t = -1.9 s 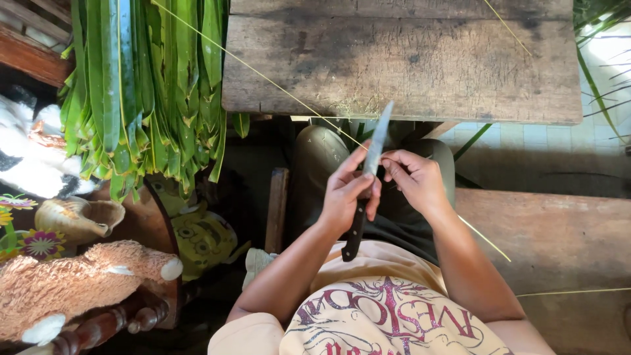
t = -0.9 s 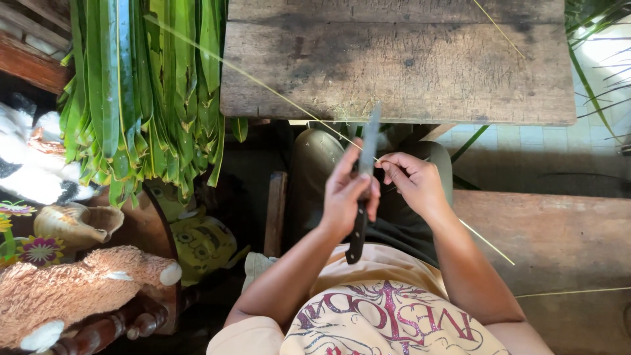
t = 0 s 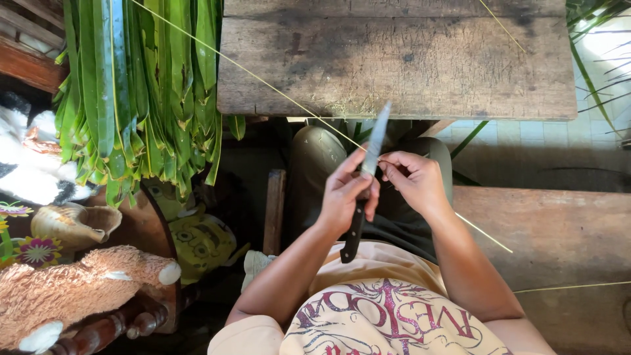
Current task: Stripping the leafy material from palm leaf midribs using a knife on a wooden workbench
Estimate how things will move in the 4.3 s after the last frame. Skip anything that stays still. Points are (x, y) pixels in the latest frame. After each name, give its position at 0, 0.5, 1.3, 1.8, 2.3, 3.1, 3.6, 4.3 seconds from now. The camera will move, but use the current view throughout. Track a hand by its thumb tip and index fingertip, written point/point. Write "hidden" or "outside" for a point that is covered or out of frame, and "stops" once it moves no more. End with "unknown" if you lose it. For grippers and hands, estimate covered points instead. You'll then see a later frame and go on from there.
black-handled kitchen knife: (367, 180) (359, 177) (378, 186) (393, 188) (360, 169) (360, 176) (358, 172) (352, 170)
thin yellow palm midrib: (325, 121) (326, 126) (443, 91) (436, 140) (341, 136) (365, 150) (371, 154) (380, 164)
left hand: (370, 176)/(367, 142) (362, 170)/(357, 138) (380, 189)/(374, 145) (396, 189)/(392, 142) (362, 166)/(362, 133) (364, 173)/(364, 141) (361, 169)/(359, 137) (354, 166)/(350, 135)
right hand: (386, 165)/(378, 162) (384, 166)/(380, 161) (417, 138)/(418, 133) (447, 140)/(444, 137) (396, 175)/(388, 179) (386, 166)/(382, 166) stops

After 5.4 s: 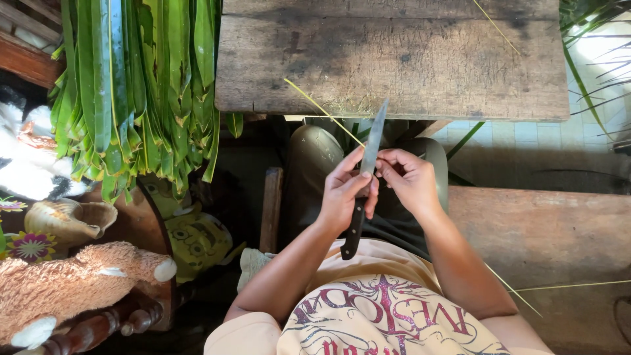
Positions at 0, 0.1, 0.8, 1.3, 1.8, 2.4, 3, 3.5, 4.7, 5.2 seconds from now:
black-handled kitchen knife: (366, 178) (362, 176) (357, 173) (360, 173) (352, 167) (351, 168) (349, 164) stops
thin yellow palm midrib: (412, 191) (420, 199) (441, 222) (459, 237) (465, 242) (474, 243) (470, 225) (471, 224) (480, 230) (482, 232)
left hand: (369, 174)/(366, 142) (365, 172)/(363, 142) (360, 168)/(355, 139) (363, 168)/(357, 139) (356, 162)/(348, 129) (355, 164)/(337, 124) (352, 161)/(344, 125) (352, 162)/(338, 119) (350, 161)/(345, 124) (348, 160)/(336, 119)

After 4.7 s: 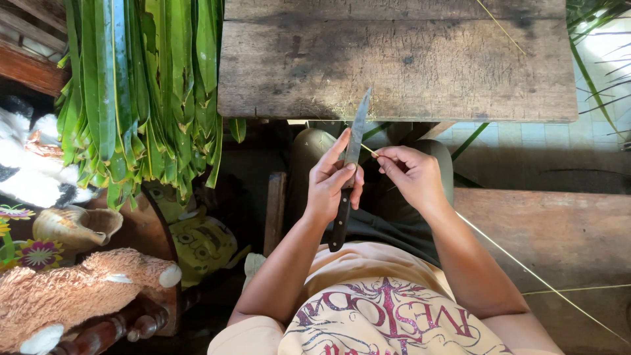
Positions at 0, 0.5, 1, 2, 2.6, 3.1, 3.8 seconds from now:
black-handled kitchen knife: (350, 169) (348, 168) (350, 171) (365, 183) (355, 176) (359, 178) (338, 168)
thin yellow palm midrib: (486, 237) (489, 238) (485, 240) (467, 216) (470, 216) (465, 214) (473, 213)
left hand: (353, 167)/(348, 130) (352, 166)/(338, 125) (353, 169)/(347, 132) (369, 177)/(365, 140) (358, 170)/(355, 134) (362, 170)/(358, 136) (341, 159)/(325, 128)

